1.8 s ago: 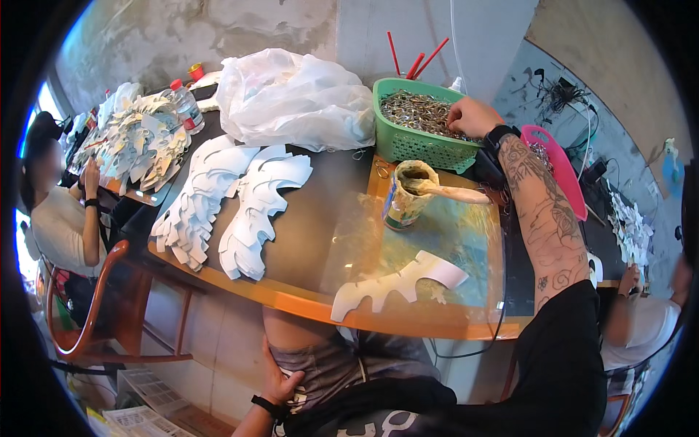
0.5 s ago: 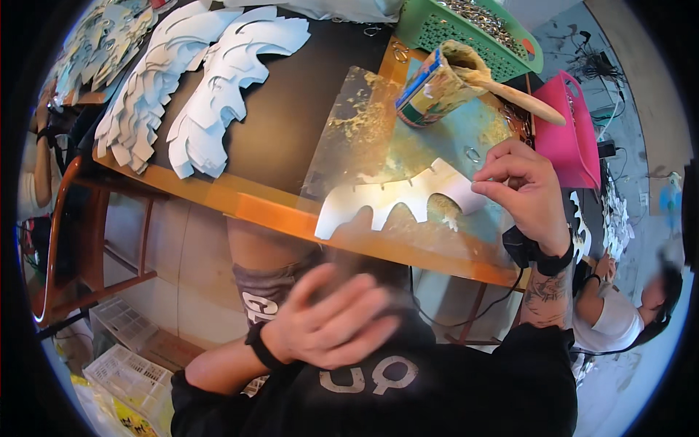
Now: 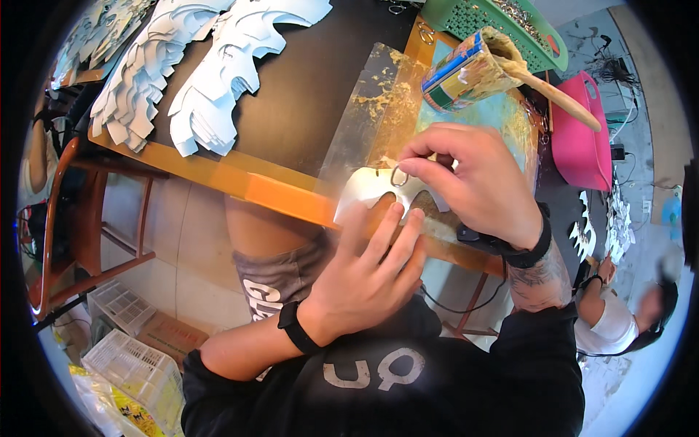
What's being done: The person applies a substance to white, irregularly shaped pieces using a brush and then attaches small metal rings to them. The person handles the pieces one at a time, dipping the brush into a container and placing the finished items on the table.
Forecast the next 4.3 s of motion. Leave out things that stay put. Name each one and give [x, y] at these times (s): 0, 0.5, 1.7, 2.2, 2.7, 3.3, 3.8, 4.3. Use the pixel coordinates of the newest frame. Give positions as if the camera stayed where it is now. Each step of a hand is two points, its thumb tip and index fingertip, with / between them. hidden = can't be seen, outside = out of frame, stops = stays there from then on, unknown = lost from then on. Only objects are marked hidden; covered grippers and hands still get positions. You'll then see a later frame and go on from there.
small metal ring: [400, 175] [379, 174] stops
small metal ring: hidden hidden [497, 148] [464, 167] [408, 171] stops
left hand: [409, 281]/[418, 243] [404, 290]/[414, 250] [391, 285]/[408, 250] [393, 285]/[408, 251] [392, 282]/[411, 249] [395, 285]/[410, 251] [386, 283]/[403, 250] [376, 272]/[394, 243]
right hand: [409, 165]/[411, 158] [432, 189]/[414, 170] [512, 151]/[517, 144] [479, 171]/[483, 158] [444, 186]/[427, 162] [441, 221]/[419, 185] [599, 163]/[602, 164] [585, 175]/[583, 168]

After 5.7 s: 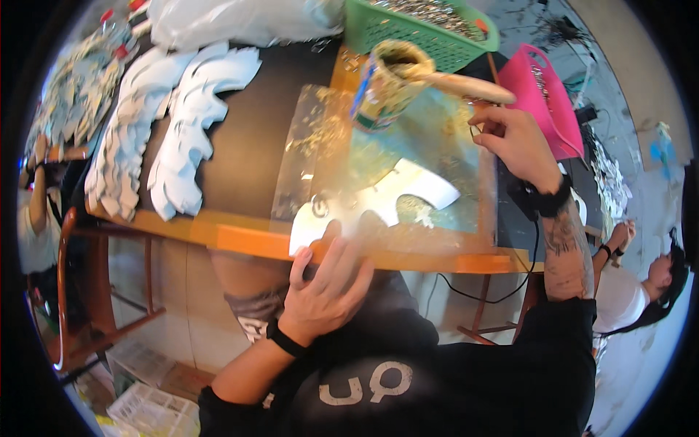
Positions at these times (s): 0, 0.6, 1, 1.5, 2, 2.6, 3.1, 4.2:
small metal ring: [475, 131] [378, 183] stops
right hand: [479, 139]/[475, 123] [385, 176]/[380, 164] [427, 208]/[394, 188] [416, 223]/[391, 200] [414, 222]/[390, 200] [495, 127]/[488, 114] [477, 101]/[474, 93] [429, 198]/[418, 175]

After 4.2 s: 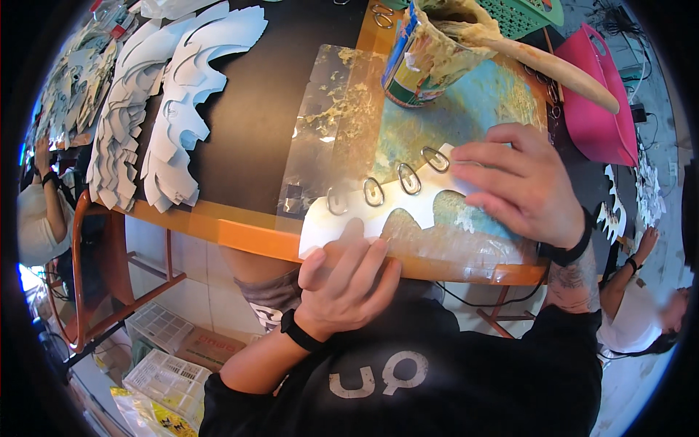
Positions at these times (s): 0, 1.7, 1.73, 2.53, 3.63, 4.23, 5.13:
white notched cutout piece: [393, 194] [393, 194] [393, 194] [429, 197] [603, 258] [595, 248] [597, 246]
white notched cutout piece: hidden hidden hidden hidden hidden [191, 74] [475, 222]
small metal ring: [408, 178] [408, 178] [408, 178] [425, 169] hidden hidden hidden
small metal ring: [436, 160] [435, 159] [435, 159] [478, 147] hidden hidden hidden
left hand: [377, 278]/[391, 267] [361, 298]/[371, 293] [358, 303]/[368, 300] [329, 335]/[339, 342] [271, 326]/[270, 334] [169, 133]/[156, 128] [412, 261]/[442, 205]
right hand: [473, 196]/[463, 168] [507, 186]/[516, 164] [504, 187]/[514, 165] [546, 188]/[541, 182] [578, 234]/[579, 237] [568, 225]/[568, 229] [571, 227]/[570, 231]

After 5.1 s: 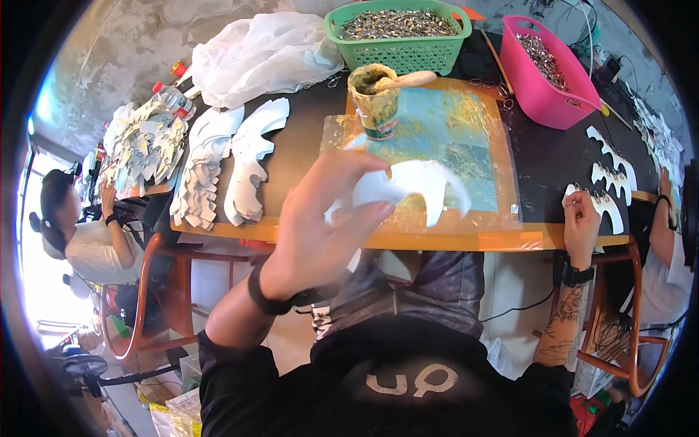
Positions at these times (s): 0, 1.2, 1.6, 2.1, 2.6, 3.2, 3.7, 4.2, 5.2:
white notched cutout piece: [406, 178] [407, 165] [412, 165] [426, 172] stops
white notched cutout piece: [358, 197] [301, 177] [251, 158] stops
wooden-handled glue brush: [402, 81] [402, 81] [402, 81] [398, 72] [393, 35] [439, 23] [456, 10] [396, 37] [453, 14]
glue-crusted can: [375, 103] [375, 103] [375, 103] [375, 103] [375, 103] [399, 118] [375, 111] [362, 105] [360, 107]
left hand: [373, 205]/[367, 164] [279, 185]/[274, 184] [229, 180]/[222, 171] [370, 218]/[362, 198] [371, 214]/[362, 190] [396, 143]/[382, 96] [367, 135]/[357, 91] [367, 133]/[347, 92] [364, 136]/[344, 91]
right hand: [570, 199]/[570, 202] [464, 144]/[464, 123] [485, 157]/[482, 155] [412, 79]/[408, 60] [408, 42]/[406, 33] [457, 40]/[451, 22] [521, 10]/outside [398, 60]/[396, 47] outside

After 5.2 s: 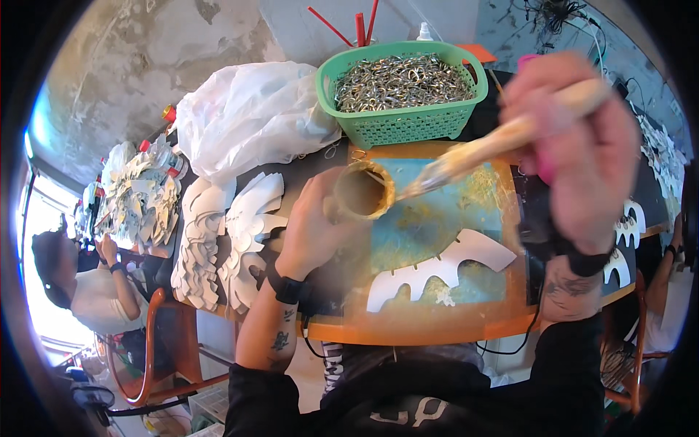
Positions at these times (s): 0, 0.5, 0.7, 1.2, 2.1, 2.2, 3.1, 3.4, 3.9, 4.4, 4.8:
wooden-handled glue brush: [497, 142] [414, 168] [408, 179] [390, 174] [529, 92] [503, 107] [478, 154] [546, 56] [560, 134] [454, 206] [442, 241]
glue-crusted can: [360, 193] [363, 192] [364, 192] [357, 191] [353, 179] [358, 181] [369, 183] [362, 182] [368, 189] stops
left hand: [367, 222]/[342, 169] [369, 223]/[343, 169] [367, 222]/[347, 171] [373, 218]/[346, 169] [367, 213]/[338, 166] [372, 215]/[343, 168] [379, 220]/[352, 171] [379, 215]/[357, 165] [350, 210]/[323, 164] [383, 328]/[376, 313] [447, 343]/[438, 300]
right hand: [572, 92]/[548, 85] [397, 172]/[407, 160] [394, 191]/[402, 173] [390, 182]/[392, 166] [585, 74]/[562, 57] [557, 102]/[530, 78] [497, 155]/[487, 142] [595, 74]/[572, 47] [639, 132]/[608, 117] [494, 201]/[474, 191] [459, 246]/[452, 231]

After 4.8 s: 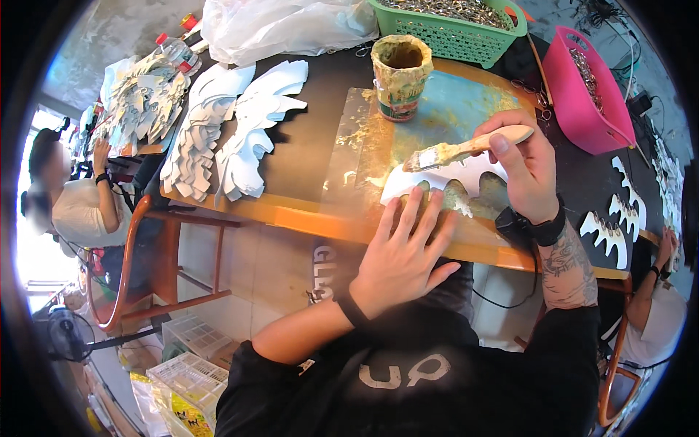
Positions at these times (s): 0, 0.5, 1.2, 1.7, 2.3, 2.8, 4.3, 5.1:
wooden-handled glue brush: [466, 149] [455, 159] [470, 154] [452, 152] [451, 160] [494, 125] [485, 155] [488, 157]
right hand: [494, 139]/[484, 129] [475, 154]/[471, 143] [486, 139]/[480, 132] [468, 142]/[465, 138] [475, 145]/[471, 144] [523, 119]/[515, 112] [494, 146]/[495, 141] [499, 156]/[498, 149]

